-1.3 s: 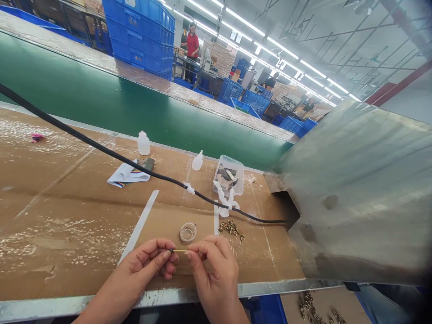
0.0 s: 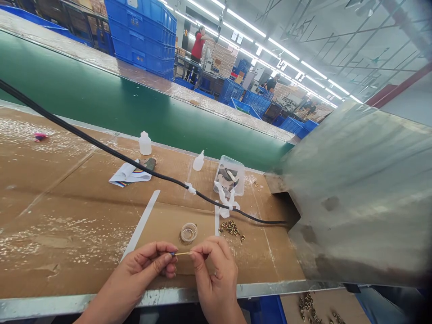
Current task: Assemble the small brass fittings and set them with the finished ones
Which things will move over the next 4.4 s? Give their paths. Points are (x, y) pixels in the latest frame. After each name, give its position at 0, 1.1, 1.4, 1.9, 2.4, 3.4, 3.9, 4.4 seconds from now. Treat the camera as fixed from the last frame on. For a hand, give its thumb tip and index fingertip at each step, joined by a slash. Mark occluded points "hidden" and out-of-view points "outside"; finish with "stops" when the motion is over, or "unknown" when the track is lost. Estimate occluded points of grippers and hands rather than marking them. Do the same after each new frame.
thin wooden toothpick: (184, 254) (190, 234) (196, 239) (184, 250) (181, 254) (191, 232) stops
right hand: (198, 251)/(193, 260) (199, 236)/(196, 240) (211, 237)/(207, 245) (199, 249)/(194, 256) (194, 258)/(188, 265) (202, 236)/(198, 236) (254, 235)/(250, 235) (243, 238)/(240, 240)

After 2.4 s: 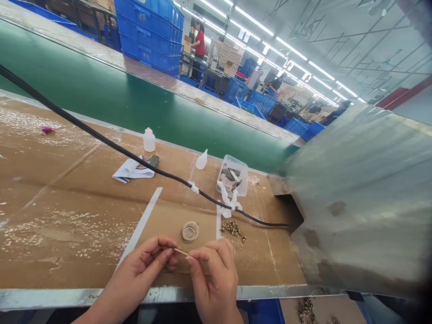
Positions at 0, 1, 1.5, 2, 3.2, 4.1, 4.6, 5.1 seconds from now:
thin wooden toothpick: (182, 253) (193, 231) stops
small dark blue part: (173, 249) (174, 252) hidden hidden (182, 263) (182, 263) (184, 268) (186, 272)
small brass fitting: hidden hidden hidden (240, 236) (187, 263) (186, 263) (188, 265) (190, 269)
right hand: (196, 257)/(189, 264) (203, 235)/(200, 236) (256, 237)/(251, 236) (244, 239)/(242, 241) (190, 265)/(187, 264) (191, 266)/(187, 268) (192, 267)/(189, 270) (191, 272)/(191, 274)

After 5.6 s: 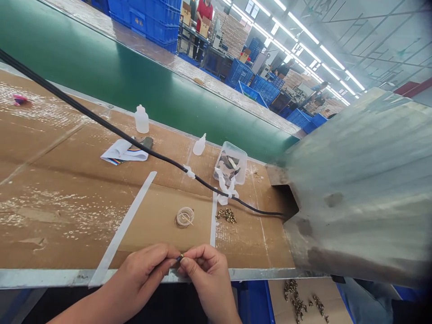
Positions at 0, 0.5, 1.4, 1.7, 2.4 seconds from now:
right hand: (181, 259)/(184, 261) (179, 264)/(183, 264) (185, 255)/(185, 259) (183, 257)/(184, 262) (183, 262)/(180, 270)

